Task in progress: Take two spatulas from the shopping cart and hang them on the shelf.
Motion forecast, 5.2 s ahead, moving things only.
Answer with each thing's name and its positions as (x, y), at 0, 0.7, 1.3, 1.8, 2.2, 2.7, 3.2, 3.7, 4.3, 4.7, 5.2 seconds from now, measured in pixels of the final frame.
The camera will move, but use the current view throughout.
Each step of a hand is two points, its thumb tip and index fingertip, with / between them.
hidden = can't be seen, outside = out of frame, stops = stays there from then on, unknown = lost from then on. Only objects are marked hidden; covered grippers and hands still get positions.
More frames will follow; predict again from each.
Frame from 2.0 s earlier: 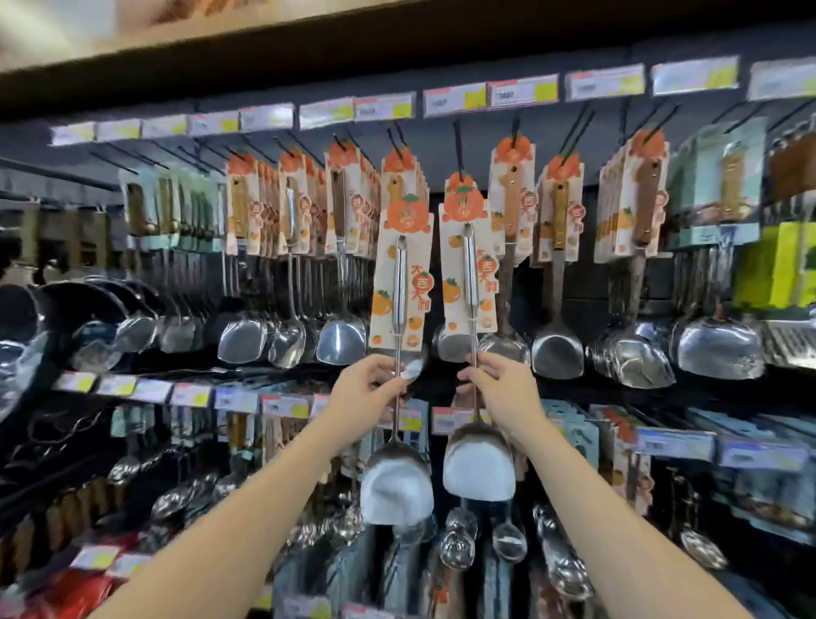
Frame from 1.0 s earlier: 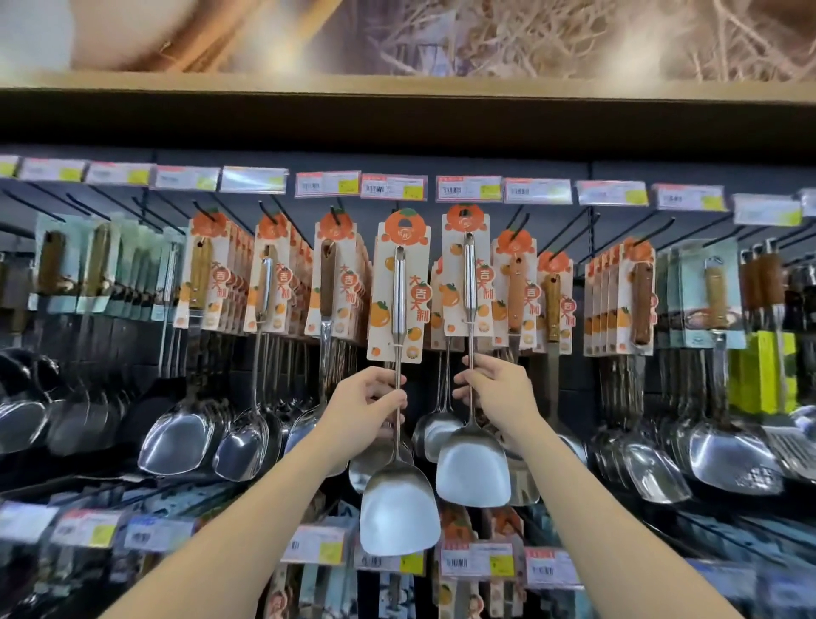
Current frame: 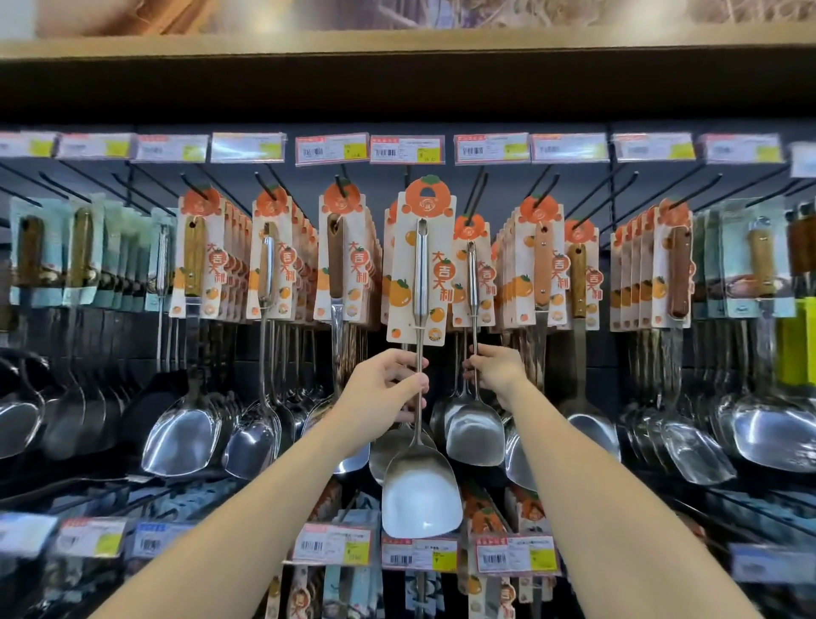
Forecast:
steel spatula with orange-print card: (474, 340) (464, 352) hidden hidden hidden hidden hidden hidden hidden hidden hidden
steel spatula with orange-print card: (420, 355) (463, 363) (484, 339) (485, 338) (470, 339) (466, 337) (466, 337) hidden hidden hidden hidden
left hand: (421, 375)/(426, 363) (466, 384)/(468, 374) (492, 375)/(484, 343) (493, 366)/(483, 338) (474, 371)/(466, 347) (488, 373)/(479, 351) (736, 529)/(714, 474) unknown
right hand: (477, 365)/(464, 359) (461, 329)/(474, 304) (479, 291)/(488, 271) (479, 294)/(482, 275) (467, 308)/(473, 291) (491, 350)/(497, 336) outside unknown

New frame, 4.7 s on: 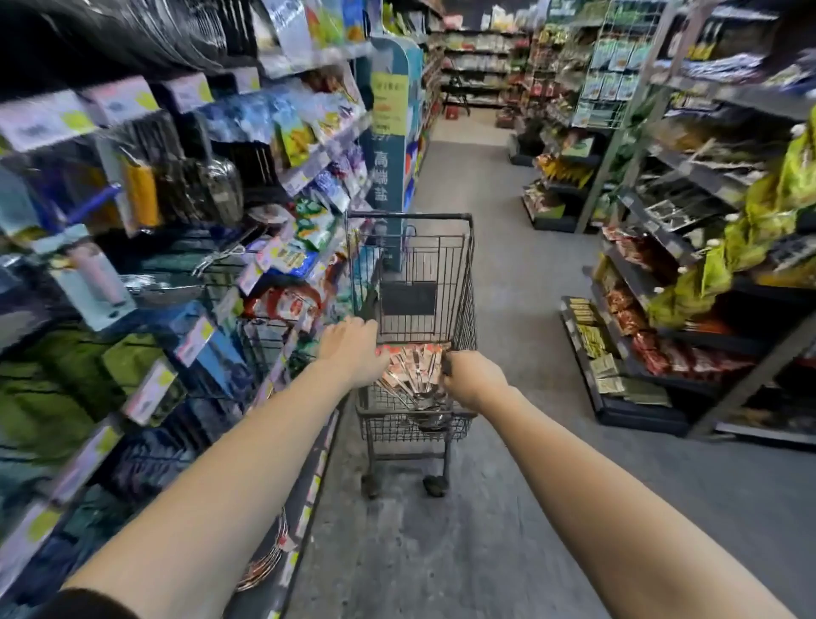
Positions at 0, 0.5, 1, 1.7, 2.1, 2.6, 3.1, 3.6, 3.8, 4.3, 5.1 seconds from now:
steel spatula with orange-print card: hidden hidden hidden hidden hidden hidden (416, 370) (418, 383) (418, 380) (427, 363) (439, 321)
steel spatula with orange-print card: hidden hidden (428, 377) (428, 377) (428, 377) (426, 376) (425, 369) (426, 380) (426, 379) (429, 362) (412, 324)
left hand: (388, 348)/(371, 329) (400, 326)/(387, 323) (402, 341)/(392, 345) (406, 387)/(402, 389) (413, 409)/(410, 405) (411, 403)/(412, 400) (418, 385)/(416, 387) (421, 391)/(419, 396) (421, 392)/(419, 395) (423, 378)/(423, 378) (424, 345)/(423, 344)
right hand: (448, 377)/(448, 374) (447, 346)/(443, 342) (445, 348)/(444, 347) (442, 384)/(442, 388) (444, 401)/(444, 405) (440, 404)/(435, 402) (435, 389)/(433, 387) (438, 400)/(438, 400) (437, 395)/(433, 393) (444, 382)/(438, 381) (445, 355)/(444, 347)

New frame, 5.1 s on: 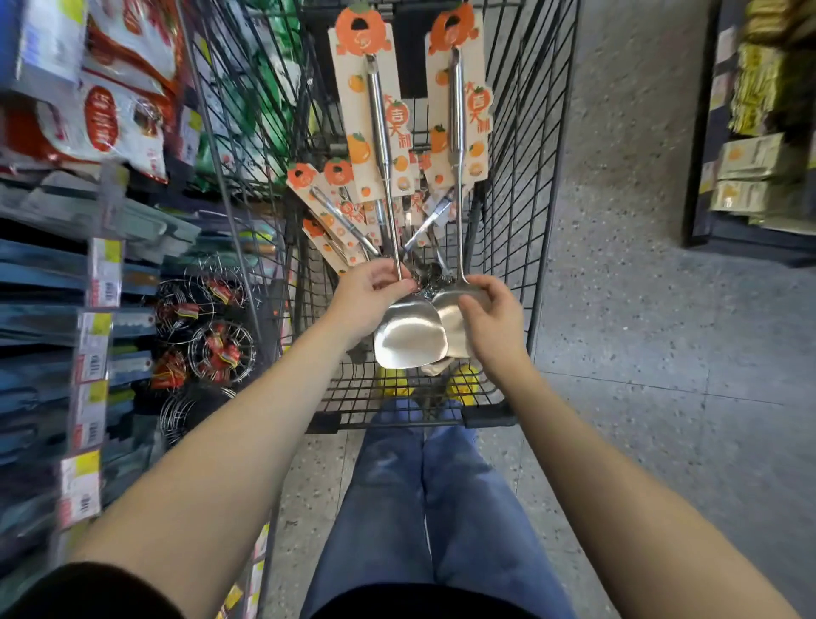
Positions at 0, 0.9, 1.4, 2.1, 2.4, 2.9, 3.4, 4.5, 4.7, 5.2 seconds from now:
steel spatula with orange-print card: (459, 198) (423, 115) outside hidden hidden hidden hidden hidden hidden hidden
steel spatula with orange-print card: (389, 204) (336, 123) (104, 5) hidden hidden hidden hidden hidden hidden hidden
left hand: (415, 284)/(413, 278) (370, 248)/(358, 228) (275, 263)/(264, 235) unknown
right hand: (464, 302)/(464, 280) (452, 259)/(443, 241) (426, 195)/(416, 157) unknown

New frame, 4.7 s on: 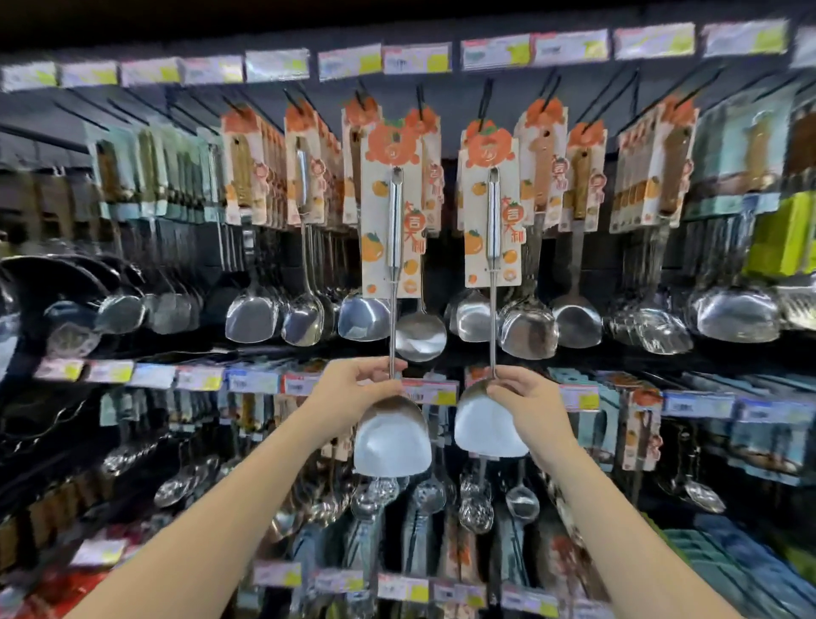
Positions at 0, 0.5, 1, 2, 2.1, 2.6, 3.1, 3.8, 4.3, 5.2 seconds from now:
steel spatula with orange-print card: (493, 291) (495, 268) (490, 229) (474, 237) (474, 237) (469, 241) (469, 241) (469, 241) (469, 241) hidden
steel spatula with orange-print card: (394, 300) (383, 275) (410, 257) (415, 242) (418, 242) (455, 248) (478, 230) (482, 236) (486, 238) (480, 239)
left hand: (406, 380)/(409, 366) (397, 346)/(401, 329) (419, 323)/(423, 309) (420, 307)/(424, 291) (424, 309)/(429, 293) (455, 314)/(459, 296) (483, 286)/(476, 262) (488, 291)/(482, 267) (494, 292)/(487, 268) (483, 283)/(477, 265)
right hand: (491, 387)/(489, 370) (493, 349)/(492, 332) (486, 306)/(484, 291) (473, 300)/(472, 290) (474, 301)/(476, 291) (477, 237)/(484, 232) (474, 200)/(484, 185) (480, 201)/(485, 188) (484, 203)/(489, 192) (474, 211)/(476, 207)

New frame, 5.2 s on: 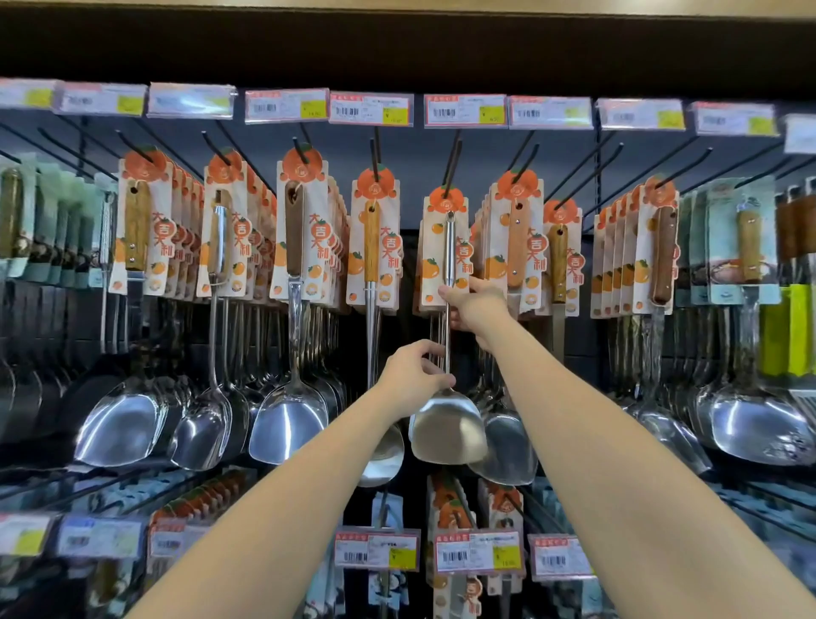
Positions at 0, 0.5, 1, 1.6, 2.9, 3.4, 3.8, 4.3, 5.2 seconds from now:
left hand: (453, 380)/(444, 354) (447, 380)/(436, 351) (680, 515)/(672, 475) unknown
right hand: (440, 288)/(442, 284) (464, 348)/(476, 338) (745, 531)/(734, 498) unknown

